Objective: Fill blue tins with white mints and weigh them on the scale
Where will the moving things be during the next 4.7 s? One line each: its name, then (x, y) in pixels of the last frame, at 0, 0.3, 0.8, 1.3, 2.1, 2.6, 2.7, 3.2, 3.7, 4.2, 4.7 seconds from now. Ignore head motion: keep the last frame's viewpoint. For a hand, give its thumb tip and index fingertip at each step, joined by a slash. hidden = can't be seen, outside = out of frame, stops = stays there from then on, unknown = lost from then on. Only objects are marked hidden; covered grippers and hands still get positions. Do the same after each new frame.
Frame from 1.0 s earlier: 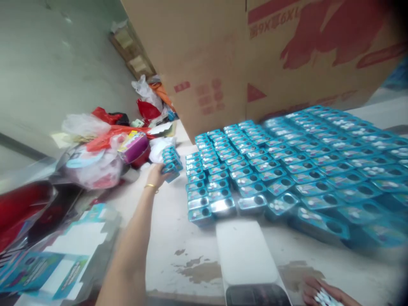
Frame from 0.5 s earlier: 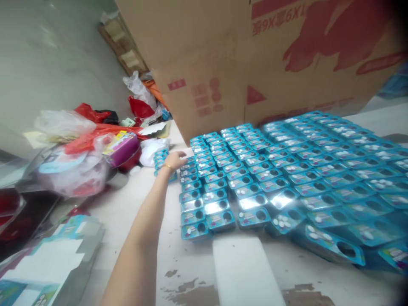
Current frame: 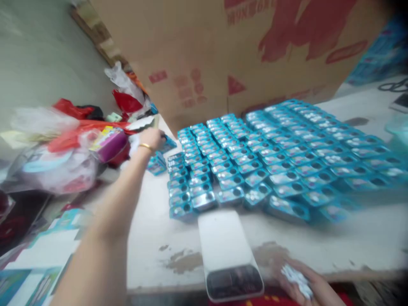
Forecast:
blue mint tin: (166, 144) (202, 207) (229, 239) (222, 235) stops
handful of white mints: (296, 280) (303, 291) outside outside (275, 275) (305, 298) outside outside (307, 305) (299, 300) (298, 295)
left hand: (164, 142)/(164, 141) (191, 193)/(185, 197) (234, 234)/(232, 230) outside (242, 254)/(245, 258) (292, 295)/(295, 287) (301, 301)/(302, 296) outside/(301, 303) (250, 268)/(254, 271) (258, 293)/(253, 267) (232, 266)/(226, 238)
right hand: (281, 264)/(281, 261) (289, 270)/(281, 265) (295, 286)/(282, 280) (299, 291)/(298, 292) (265, 254)/(254, 248) (286, 270)/(279, 262) (294, 279)/(288, 272) (295, 288)/(290, 284) (286, 278)/(271, 268) (280, 273)/(268, 265) (281, 271)/(267, 263)

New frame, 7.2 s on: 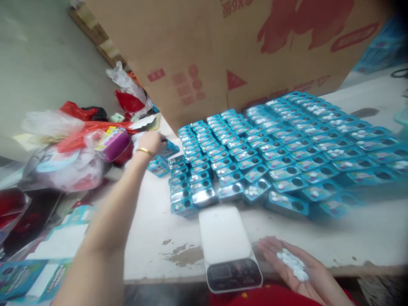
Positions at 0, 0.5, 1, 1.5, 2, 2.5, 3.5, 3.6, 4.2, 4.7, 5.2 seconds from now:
blue mint tin: (168, 150) (224, 229) (223, 235) stops
handful of white mints: (293, 264) (306, 290) (316, 302) outside (278, 274) (269, 244) (259, 234) (259, 234) (259, 232) (250, 227) (245, 239)
left hand: (165, 145)/(165, 145) (220, 219)/(216, 222) outside/(310, 294) (299, 298)/(299, 289) (261, 267)/(269, 268) (210, 235)/(215, 225) (217, 234)/(223, 230) (225, 237)/(231, 231) (262, 247)/(266, 244) (224, 232)/(227, 224) (235, 237)/(238, 231)
right hand: (275, 248)/(271, 239) (288, 267)/(277, 262) (289, 266)/(274, 258) (287, 273)/(284, 273) (263, 249)/(257, 242) (262, 222)/(252, 218) (254, 216)/(246, 213) (255, 217)/(246, 212) (252, 209)/(247, 210) (248, 208)/(241, 207) (238, 213)/(226, 209)

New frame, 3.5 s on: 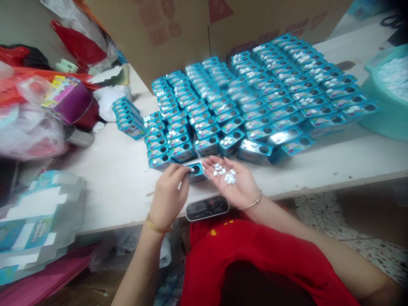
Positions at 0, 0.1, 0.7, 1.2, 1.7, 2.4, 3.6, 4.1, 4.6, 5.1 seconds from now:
handful of white mints: (225, 173) (225, 173) (223, 167) (217, 166) (210, 173) (225, 171) (192, 164) hidden hidden hidden
left hand: (187, 175)/(193, 172) (194, 175)/(200, 170) (222, 175)/(226, 173) (192, 170)/(195, 164) (202, 173)/(204, 167) (188, 172)/(191, 169) (188, 173)/(192, 172) (169, 171)/(172, 166) (165, 212)/(165, 208) (165, 193)/(168, 191)
right hand: (223, 160)/(215, 157) (224, 161)/(215, 156) (220, 151)/(214, 149) (217, 151)/(209, 148) (206, 155)/(194, 150) (221, 151)/(213, 150) (193, 142)/(181, 151) (194, 145)/(182, 149) (233, 153)/(222, 158) (246, 167)/(238, 171)

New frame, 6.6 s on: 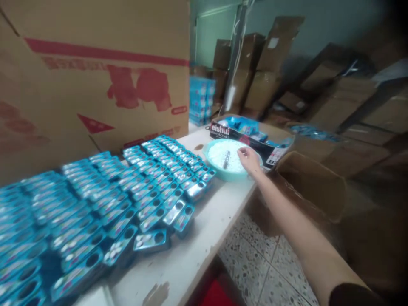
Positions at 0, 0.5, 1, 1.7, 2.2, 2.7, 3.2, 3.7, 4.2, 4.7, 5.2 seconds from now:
few white mints: hidden (236, 154) hidden hidden hidden hidden hidden outside outside outside outside
right hand: (235, 154)/(236, 154) (231, 158)/(232, 158) (219, 167)/(218, 167) outside outside outside outside outside outside outside outside

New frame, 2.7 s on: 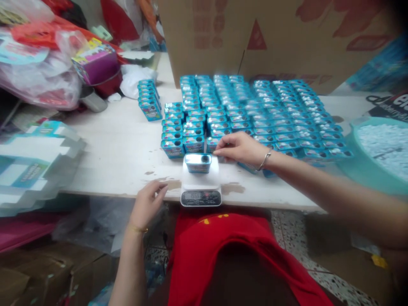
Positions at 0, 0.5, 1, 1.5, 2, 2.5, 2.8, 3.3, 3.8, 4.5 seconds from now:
blue mint tin: (198, 163) (198, 163) (203, 168) (198, 173) (130, 124) (150, 117) stops
blue mint tin: (173, 106) (173, 106) (173, 106) (173, 106) (173, 106) (173, 106) (171, 109) (173, 99) (209, 162) (203, 162)
few white mints: hidden hidden (224, 176) (221, 174) (229, 181) (239, 184) (238, 180) (244, 186) (250, 199) hidden
left hand: (167, 188)/(168, 188) (198, 169)/(198, 155) (205, 170)/(207, 164) (199, 175)/(202, 168) (136, 124)/(123, 116) (150, 103)/(147, 99) (176, 104)/(175, 104) (174, 83)/(171, 87) (208, 155)/(205, 159) (160, 170)/(159, 167)
right hand: (214, 154)/(218, 155) (219, 150)/(221, 154) (223, 166)/(218, 169) (217, 163)/(213, 168) (227, 172)/(222, 174) (238, 177)/(233, 177) (238, 171)/(232, 173) (238, 184)/(233, 183) (244, 198)/(238, 198) (234, 183)/(239, 192)

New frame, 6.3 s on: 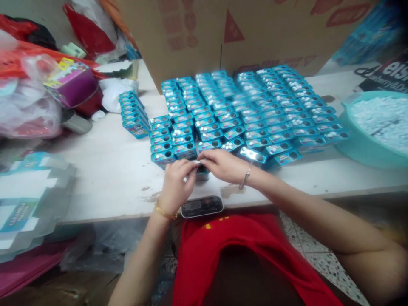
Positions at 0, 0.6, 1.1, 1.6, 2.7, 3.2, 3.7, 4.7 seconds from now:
few white mints: hidden hidden hidden hidden (230, 162) (209, 170) hidden hidden
left hand: (197, 168)/(201, 167) (141, 184)/(143, 184) (160, 182)/(161, 183) (160, 192)/(162, 192) (156, 206)/(159, 204) (160, 202)/(163, 200) (164, 200)/(166, 199) (159, 202)/(162, 200)

